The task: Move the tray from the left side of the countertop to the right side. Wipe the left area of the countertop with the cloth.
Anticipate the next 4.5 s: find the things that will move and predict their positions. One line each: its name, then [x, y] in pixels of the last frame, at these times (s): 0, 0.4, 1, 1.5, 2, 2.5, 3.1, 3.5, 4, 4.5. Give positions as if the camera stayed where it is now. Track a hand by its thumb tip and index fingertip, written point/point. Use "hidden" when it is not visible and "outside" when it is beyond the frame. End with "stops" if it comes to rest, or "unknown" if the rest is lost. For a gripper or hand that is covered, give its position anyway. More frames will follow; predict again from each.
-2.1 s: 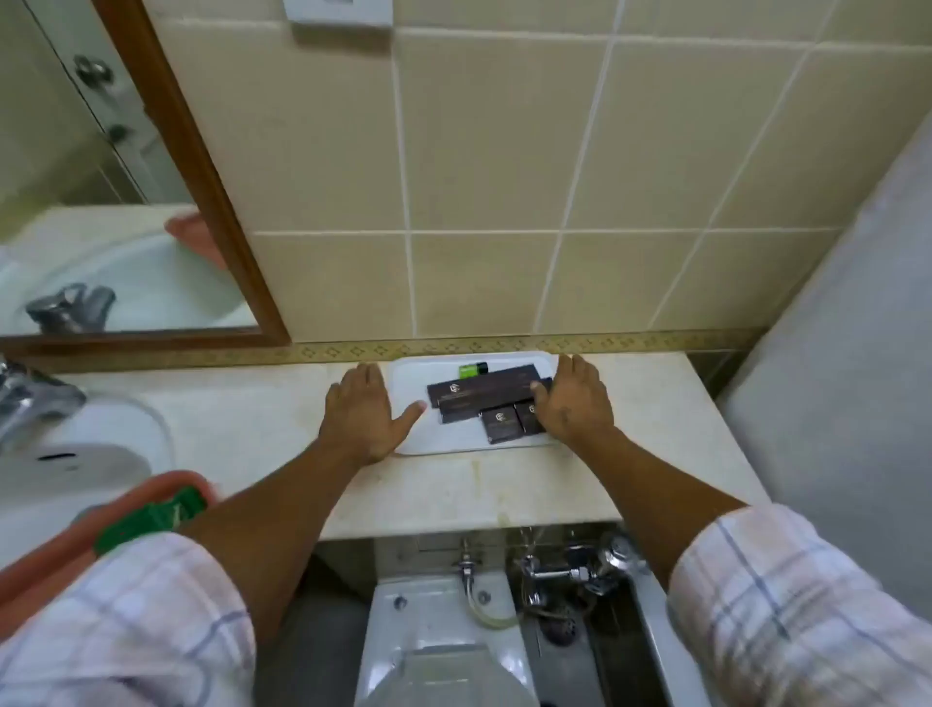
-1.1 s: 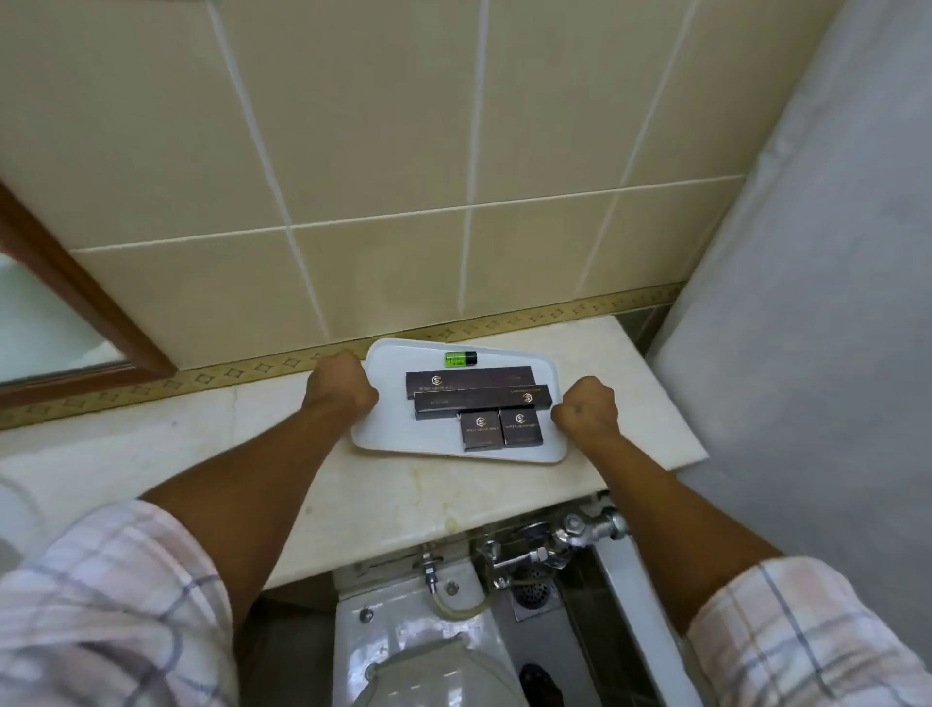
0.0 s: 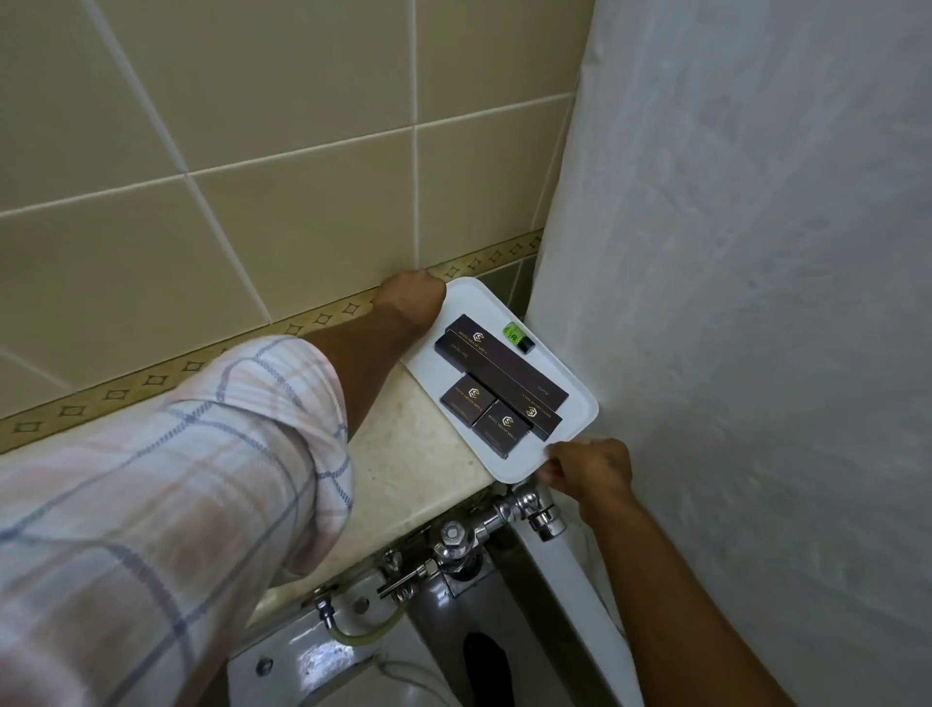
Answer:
green cloth: hidden hidden outside outside outside outside [19, 582] [237, 437] [319, 408] [351, 470]
left hand: [414, 295]/[419, 295] [315, 346]/[301, 313] outside outside outside outside outside outside outside outside
right hand: [545, 454]/[554, 460] [443, 363]/[495, 337] outside outside outside outside outside [190, 430]/[194, 386] [283, 397]/[281, 358] [317, 462]/[316, 413]

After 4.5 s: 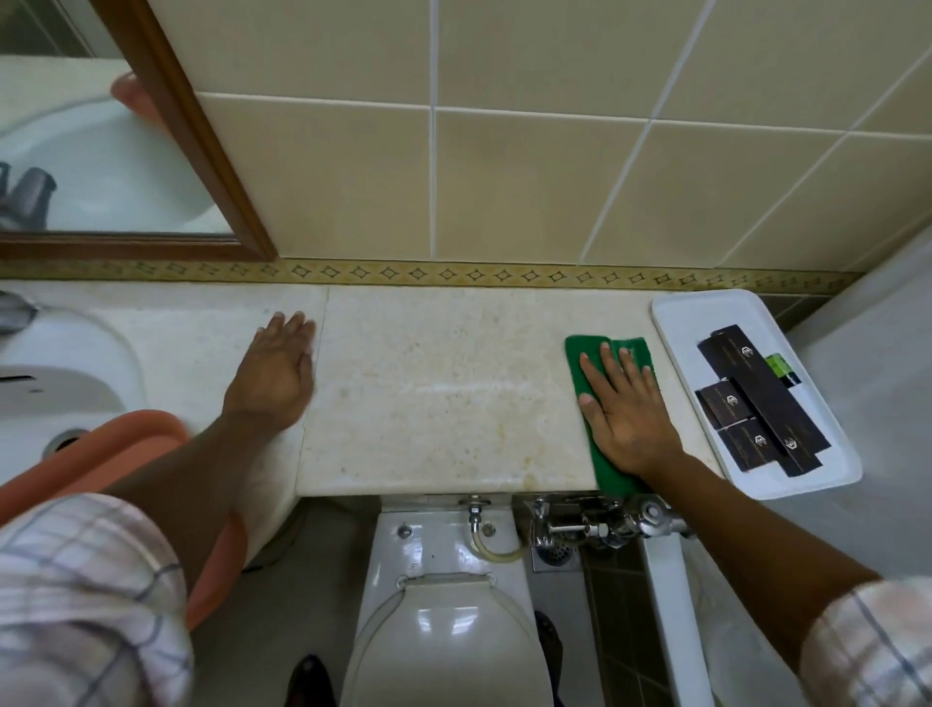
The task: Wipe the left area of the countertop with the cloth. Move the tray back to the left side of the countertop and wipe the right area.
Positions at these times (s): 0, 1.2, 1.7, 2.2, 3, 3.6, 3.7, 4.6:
white tray with toiletries: [756, 394] [756, 394] [756, 394] [756, 394] [756, 394] [756, 394] [756, 394] [721, 400]
green cloth: [617, 414] [365, 353] [564, 354] [611, 421] [343, 363] [357, 351] stops
left hand: [307, 351]/[307, 326] [301, 347]/[306, 320] [306, 351]/[304, 325] [304, 353]/[303, 326] [293, 348]/[296, 319] [338, 307]/[337, 290] [445, 300]/[446, 281] [622, 323]/[625, 327]
right hand: [587, 394]/[590, 354] [319, 338]/[337, 299] [529, 328]/[543, 296] [575, 401]/[589, 358] [301, 352]/[314, 309] [574, 352]/[589, 325] [728, 403]/[743, 388] [829, 466]/[840, 472]

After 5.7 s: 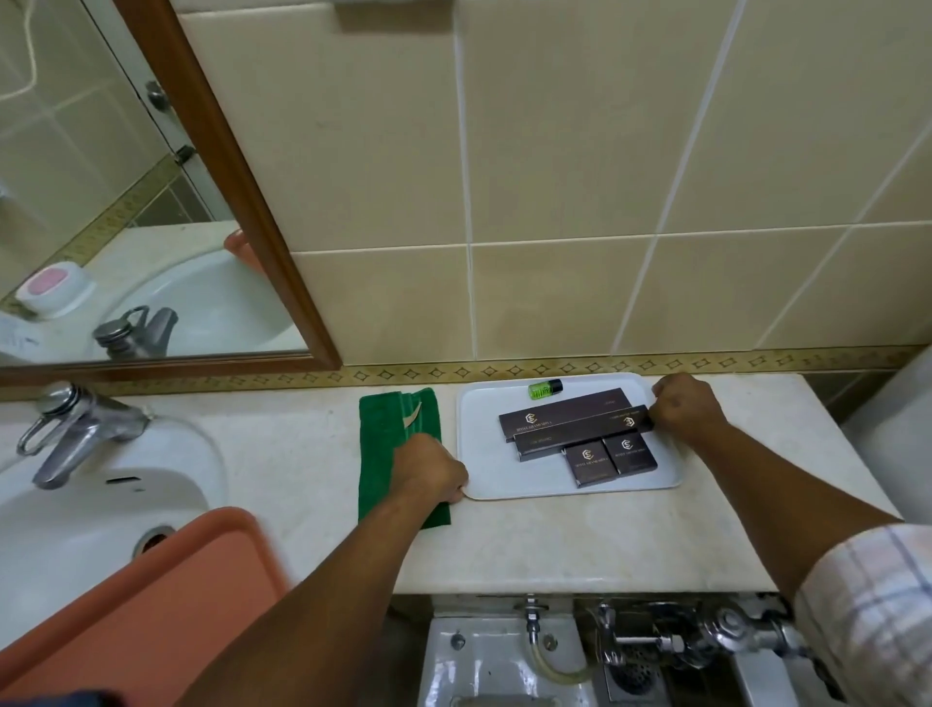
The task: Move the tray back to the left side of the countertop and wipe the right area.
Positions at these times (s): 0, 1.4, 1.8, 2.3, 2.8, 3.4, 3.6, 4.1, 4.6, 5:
green cloth: [399, 452] [731, 481] [757, 457] [751, 460] [748, 447] [851, 491] [848, 519] [744, 455] [811, 441] [839, 491]
left hand: [467, 481]/[454, 472] [686, 412]/[691, 391] [713, 395]/[713, 378] [644, 548]/[675, 522] [647, 551]/[678, 525] [648, 551]/[679, 526] [650, 549]/[681, 523] [646, 550]/[677, 524] [644, 548]/[676, 524] [683, 520]/[708, 498]
right hand: [664, 419]/[664, 418] [763, 561]/[772, 558] [789, 512]/[795, 516] [719, 434]/[717, 406] [701, 418]/[696, 391] [801, 458]/[799, 424] [795, 486]/[794, 448] [695, 426]/[692, 395] [771, 411]/[768, 386] [809, 466]/[810, 450]

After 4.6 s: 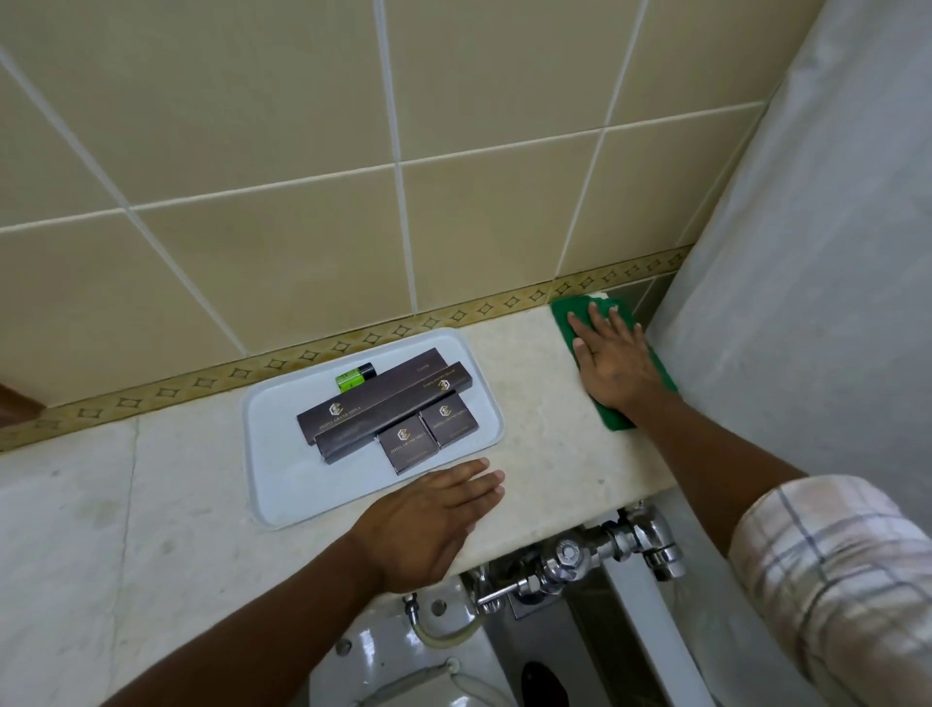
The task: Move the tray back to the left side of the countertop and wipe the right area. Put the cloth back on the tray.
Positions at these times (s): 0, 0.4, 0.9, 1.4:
green cloth: [613, 360] [634, 405] [627, 409] [246, 501]
left hand: [470, 522]/[500, 484] [501, 483]/[524, 450] [615, 365]/[597, 345] [236, 618]/[234, 601]
right hand: [577, 338]/[574, 312] [610, 388]/[612, 370] [640, 448]/[664, 456] [270, 402]/[260, 374]

